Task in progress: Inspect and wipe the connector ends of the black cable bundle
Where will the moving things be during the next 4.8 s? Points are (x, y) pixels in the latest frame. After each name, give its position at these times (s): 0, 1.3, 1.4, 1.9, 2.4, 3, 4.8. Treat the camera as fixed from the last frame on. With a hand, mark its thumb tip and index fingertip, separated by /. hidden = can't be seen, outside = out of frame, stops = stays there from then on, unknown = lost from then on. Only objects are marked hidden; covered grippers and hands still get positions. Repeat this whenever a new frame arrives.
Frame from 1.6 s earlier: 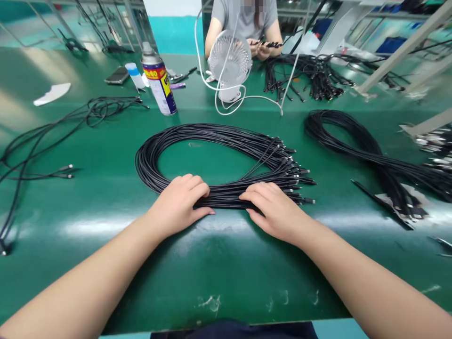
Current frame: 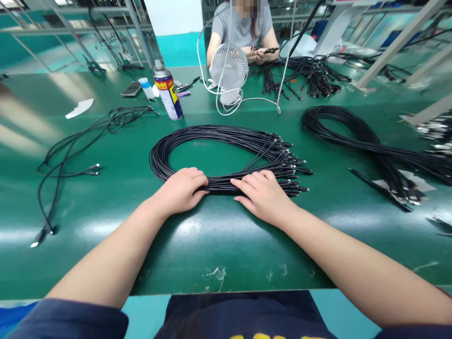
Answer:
small bunch of black USB cables: (220, 188) (218, 178) (222, 179) (210, 176) (181, 184) (178, 184) (206, 190)
left hand: (207, 189)/(205, 190) (207, 182)/(203, 184) (206, 187)/(204, 183) (171, 181)/(173, 176) (151, 182)/(155, 181) (162, 188)/(166, 188) (171, 169)/(157, 178)
right hand: (238, 195)/(232, 181) (235, 182)/(238, 174) (247, 181)/(247, 180) (257, 170)/(255, 169) (210, 195)/(205, 191) (197, 196)/(196, 191) (262, 207)/(256, 200)

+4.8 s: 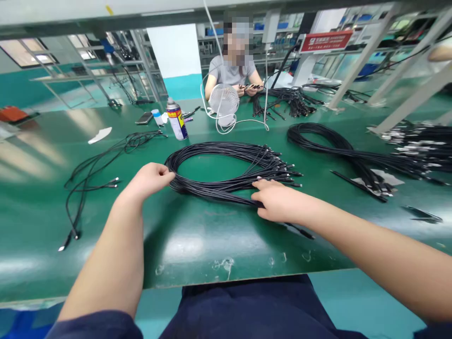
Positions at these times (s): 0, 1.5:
small bunch of black USB cables: (212, 194) (242, 197)
left hand: (182, 178)/(171, 184) (250, 206)/(238, 209)
right hand: (262, 207)/(256, 203) (246, 201)/(240, 189)

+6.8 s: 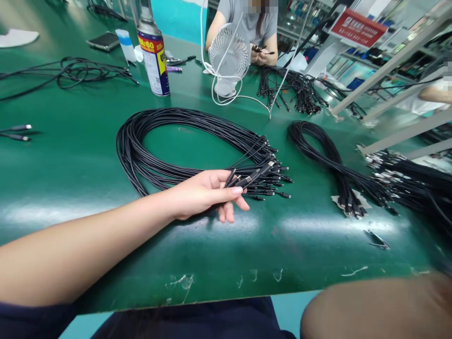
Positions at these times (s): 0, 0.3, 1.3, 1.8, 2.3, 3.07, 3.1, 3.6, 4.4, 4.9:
small bunch of black USB cables: (239, 184) (237, 184) (227, 179) (229, 182) (228, 180) (227, 175) (227, 176) (227, 180) stops
slim black blade tool: hidden (279, 181) (262, 183) (266, 180) (260, 178) hidden hidden hidden hidden hidden
left hand: (252, 191)/(245, 192) (254, 195)/(245, 195) (244, 185)/(240, 182) (244, 192)/(237, 190) (242, 190)/(239, 185) (242, 184)/(237, 186) (242, 184)/(237, 186) (241, 192)/(240, 189) (244, 192)/(238, 190) (246, 192)/(238, 190)

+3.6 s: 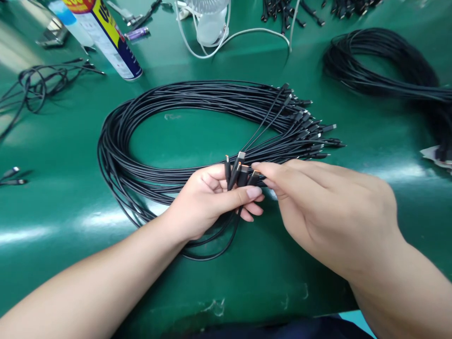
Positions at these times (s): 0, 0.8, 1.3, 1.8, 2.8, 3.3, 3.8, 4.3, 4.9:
left hand: (264, 194)/(263, 188) (270, 193)/(260, 190) (272, 194)/(259, 189) (271, 196)/(259, 191) (273, 196)/(261, 187) (273, 197)/(260, 190) (270, 193)/(259, 189) (271, 195)/(260, 190) (267, 196)/(261, 190)
right hand: (281, 179)/(259, 170) (278, 180)/(260, 173) (281, 179)/(262, 180) (284, 181)/(261, 176) (279, 181)/(259, 177) (281, 184)/(258, 168) (281, 183)/(258, 173) (281, 183)/(257, 171) (252, 173)/(255, 184)

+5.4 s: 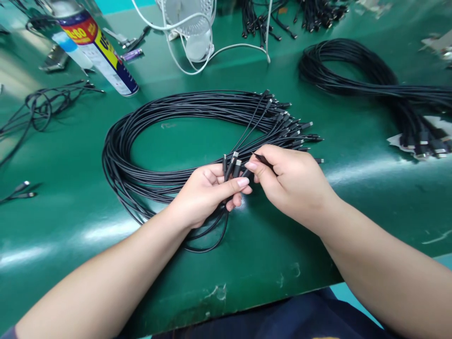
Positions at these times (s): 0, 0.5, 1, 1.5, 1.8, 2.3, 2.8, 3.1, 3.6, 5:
slim black blade tool: (265, 162) (273, 164) (280, 159) (271, 170) (270, 166) hidden hidden hidden hidden hidden
left hand: (255, 181)/(249, 181) (254, 180)/(248, 181) (255, 181)/(246, 185) (256, 190)/(254, 190) (254, 184)/(252, 188) (248, 184)/(256, 184) (249, 184)/(254, 187) (251, 185)/(252, 187) (250, 184)/(251, 184) (251, 183)/(250, 183)
right hand: (252, 162)/(253, 176) (253, 164)/(251, 174) (258, 159)/(254, 164) (249, 169)/(250, 181) (253, 164)/(252, 177) (265, 176)/(259, 187) (262, 177)/(258, 186) (260, 175)/(257, 184) (264, 175)/(251, 175) (265, 179)/(258, 186)

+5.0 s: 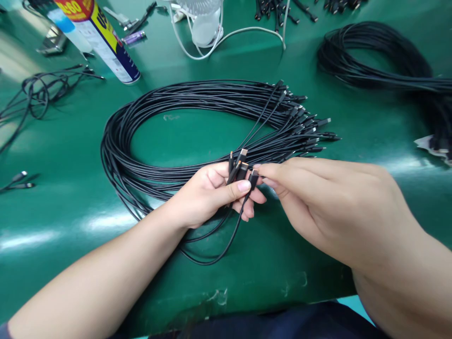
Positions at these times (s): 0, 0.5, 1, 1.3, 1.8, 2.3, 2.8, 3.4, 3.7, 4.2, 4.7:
slim black blade tool: hidden (285, 176) (297, 168) (298, 173) (307, 167) (288, 172) (307, 150) (291, 171) (286, 173) (294, 168) (283, 174)
left hand: (261, 186)/(259, 185) (264, 188)/(256, 191) (259, 184)/(261, 186) (258, 185)/(258, 189) (258, 185)/(262, 190) (257, 185)/(255, 192) (260, 191)/(260, 194) (268, 197)/(256, 185) (269, 194)/(256, 182) (265, 193)/(261, 193) (262, 188)/(263, 193)
right hand: (277, 181)/(267, 188) (252, 174)/(259, 188) (267, 167)/(258, 170) (264, 173)/(261, 181) (276, 164)/(271, 174) (258, 172)/(256, 180) (286, 144)/(277, 152) (267, 167)/(261, 178) (262, 170)/(259, 185) (267, 164)/(260, 175) (257, 172)/(264, 188)

